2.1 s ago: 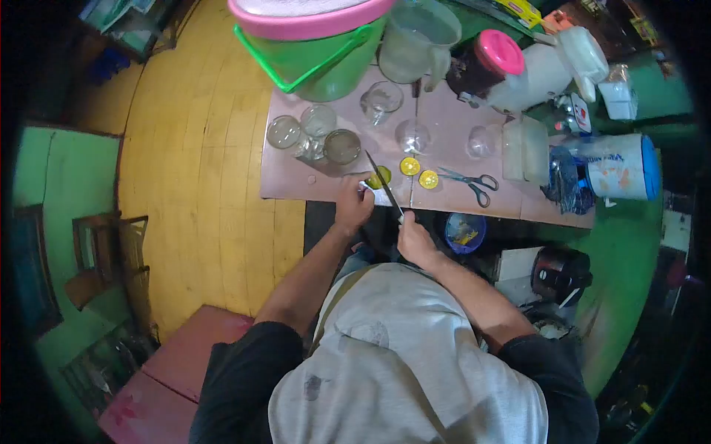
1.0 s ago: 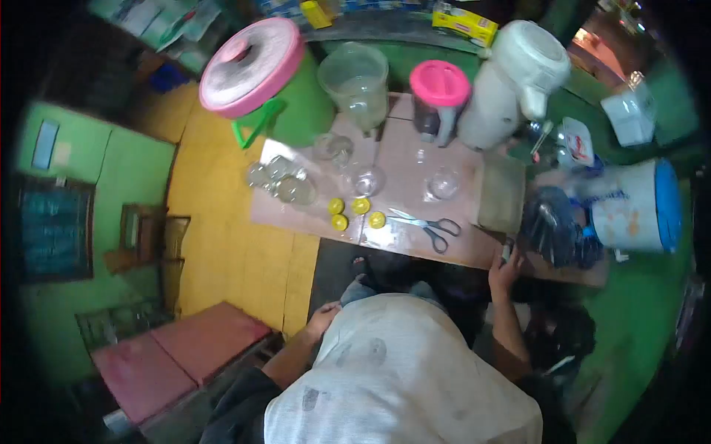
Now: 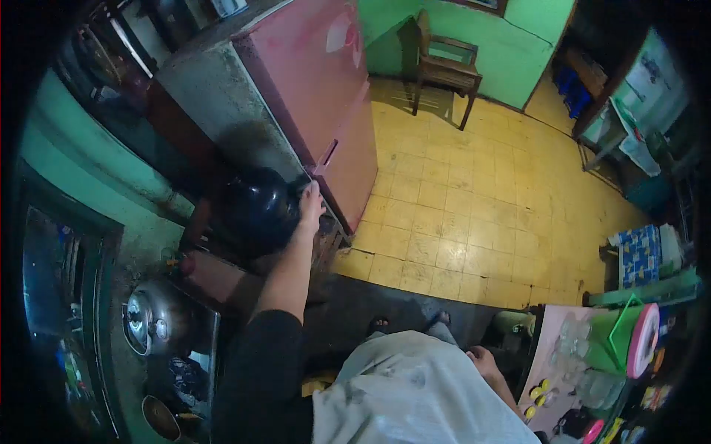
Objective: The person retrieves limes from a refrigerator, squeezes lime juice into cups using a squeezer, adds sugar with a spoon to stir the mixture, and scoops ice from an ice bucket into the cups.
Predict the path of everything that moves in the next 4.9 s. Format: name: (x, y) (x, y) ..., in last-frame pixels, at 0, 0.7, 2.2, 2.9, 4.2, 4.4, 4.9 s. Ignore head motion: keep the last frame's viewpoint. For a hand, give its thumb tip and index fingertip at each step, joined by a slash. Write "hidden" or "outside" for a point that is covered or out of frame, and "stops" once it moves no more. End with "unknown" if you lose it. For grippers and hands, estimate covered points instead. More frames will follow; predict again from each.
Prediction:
pink upper fridge door with flower print: (309, 72) (330, 41) stops
pink lower fridge door: (350, 161) (350, 161) (350, 161) (350, 161) (411, 127) (397, 140) (383, 178)
clear plastic bag of limes: hidden hidden hidden (429, 99) (487, 202) (491, 223) (505, 366)
left hand: (314, 181)/(314, 184) (410, 199)/(402, 192) (381, 224)/(380, 229) (421, 104)/(420, 96) (432, 116)/(430, 117) (417, 143)/(417, 140) (370, 202)/(370, 192)
right hand: (468, 352)/(473, 348) (462, 187)/(464, 192) (417, 149)/(417, 144) (433, 97)/(433, 93) (499, 200)/(495, 196) (506, 228)/(504, 227) (509, 383)/(512, 381)

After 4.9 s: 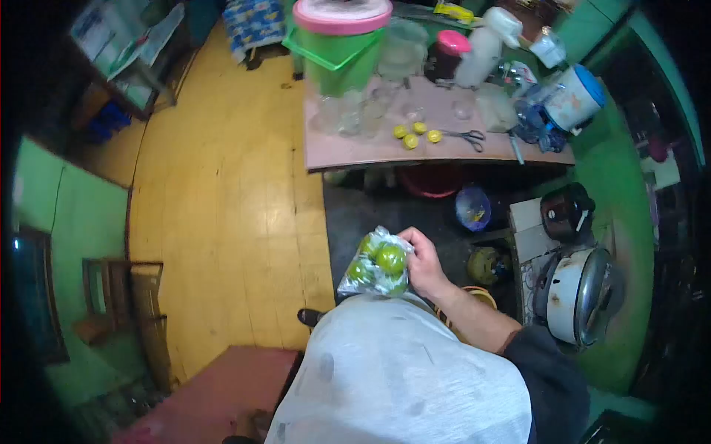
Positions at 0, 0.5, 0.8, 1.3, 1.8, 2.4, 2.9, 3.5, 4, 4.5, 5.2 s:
clear plastic bag of limes: (378, 264) (478, 198) (501, 156) (536, 116) (556, 98) (549, 105) (545, 106) (535, 114) (528, 115) stops
left hand: (265, 389)/(256, 387) (361, 232)/(358, 228) (500, 165)/(508, 142) (534, 117)/(532, 110) (551, 100)/(547, 91) (543, 94)/(545, 94) (543, 96)/(544, 92) (497, 116)/(496, 118) (438, 196)/(437, 193) (428, 205)/(426, 202) (414, 214)/(412, 209)
right hand: (398, 247)/(394, 246) (496, 193)/(495, 195) (511, 167)/(513, 167) (537, 111)/(539, 111) (559, 102)/(556, 103) (554, 105)/(555, 103) (546, 113)/(545, 110) (545, 119)/(539, 117) (532, 116)/(533, 110) (531, 117)/(529, 109) (530, 111)/(532, 111)

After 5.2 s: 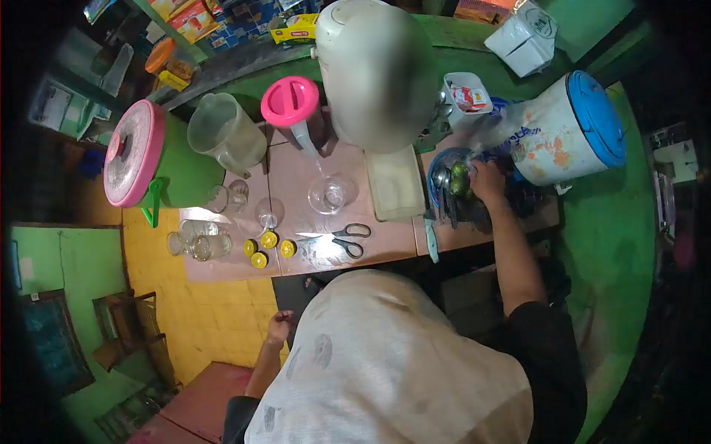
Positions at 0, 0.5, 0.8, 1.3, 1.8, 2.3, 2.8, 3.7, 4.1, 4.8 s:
metal citrus squeezer: (443, 191) (443, 191) (443, 191) (449, 187) (490, 180) (478, 183) (488, 176) (242, 245) (201, 286) (213, 299)
lime half: (288, 249) (288, 249) (288, 249) (288, 249) (288, 249) (288, 249) (288, 249) (288, 249) (274, 254) hidden
left hand: (292, 317)/(290, 312) (299, 313)/(301, 309) (290, 318)/(293, 316) (300, 305)/(303, 299) (328, 278)/(330, 272) (343, 258)/(347, 249) (415, 244)/(421, 233) (220, 277)/(229, 262) (181, 309)/(197, 297) (204, 309)/(221, 296)
right hand: (472, 168)/(479, 165) (395, 244)/(399, 241) (440, 223)/(444, 224) (459, 199)/(468, 200) (515, 189)/(507, 195) (497, 201)/(490, 201) (512, 200)/(502, 196) (275, 292)/(262, 283) (232, 284)/(228, 263) (268, 254)/(264, 243)

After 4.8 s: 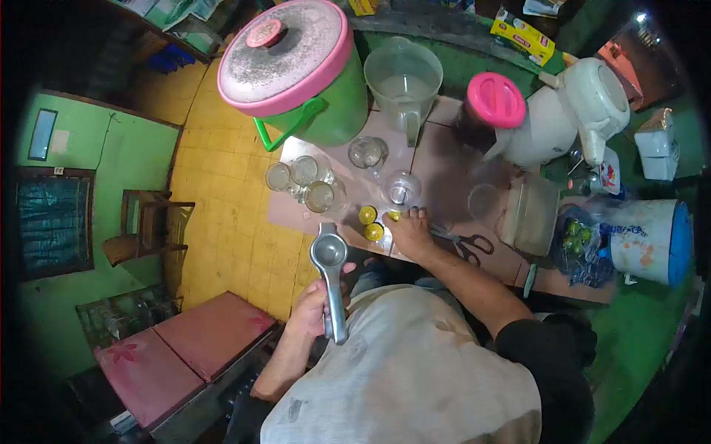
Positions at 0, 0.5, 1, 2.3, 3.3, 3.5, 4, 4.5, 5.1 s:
metal citrus squeezer: (331, 266) (397, 204) (404, 173) (403, 202) (404, 203) (404, 203) (399, 207) (406, 185) (404, 176)
lime half: (393, 215) (414, 243) (391, 190) (391, 194) hidden hidden hidden (400, 193) (395, 191)
left hand: (329, 281)/(350, 268) (389, 202)/(397, 224) (388, 208)/(396, 218) (394, 205)/(413, 210) (421, 211)/(421, 217) (421, 216)/(419, 223) (403, 220)/(415, 223) (398, 220)/(409, 225) (404, 225)/(405, 229)
right hand: (390, 231)/(387, 217) (420, 263)/(407, 240) (396, 203)/(398, 190) (406, 225)/(411, 212) (409, 239)/(408, 240) (407, 242)/(407, 241) (407, 245)/(417, 258) (419, 205)/(417, 219) (397, 202)/(399, 188)

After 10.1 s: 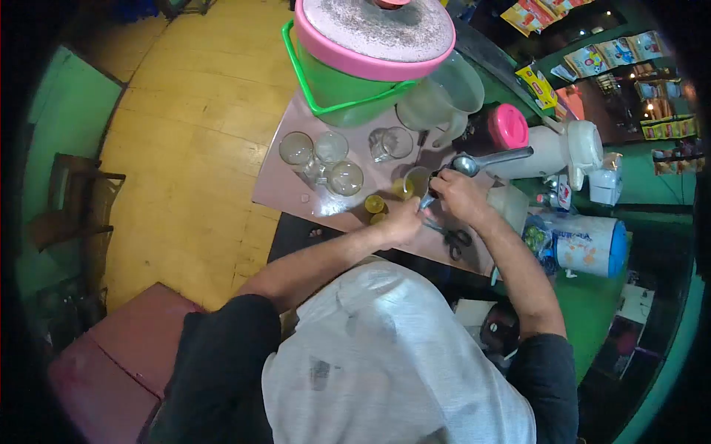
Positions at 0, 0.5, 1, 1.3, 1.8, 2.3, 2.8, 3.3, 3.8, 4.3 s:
metal citrus squeezer: (447, 173) (441, 169) (437, 171) (433, 170) (436, 168) (437, 173) (444, 180) (439, 170) (450, 167) (449, 175)
lime half: hidden hidden (435, 247) (439, 296) hidden hidden hidden hidden hidden hidden
lime half: hidden hidden (423, 229) (423, 229) (423, 229) (434, 224) (430, 190) (427, 181) (436, 175) (432, 180)
left hand: (423, 218)/(424, 218) (423, 215)/(424, 211) (413, 199)/(417, 210) (407, 192)/(411, 205) (409, 187)/(413, 198) (409, 192)/(412, 209) (411, 205)/(412, 217) (408, 193)/(411, 206) (413, 182)/(415, 198) (413, 190)/(410, 203)
right hand: (442, 195)/(435, 187) (433, 188)/(432, 184) (439, 249)/(441, 245) (441, 299)/(443, 299) (397, 228)/(397, 220) (428, 228)/(439, 216) (427, 199)/(437, 193) (483, 177)/(478, 171) (502, 189)/(495, 178) (432, 192)/(443, 174)

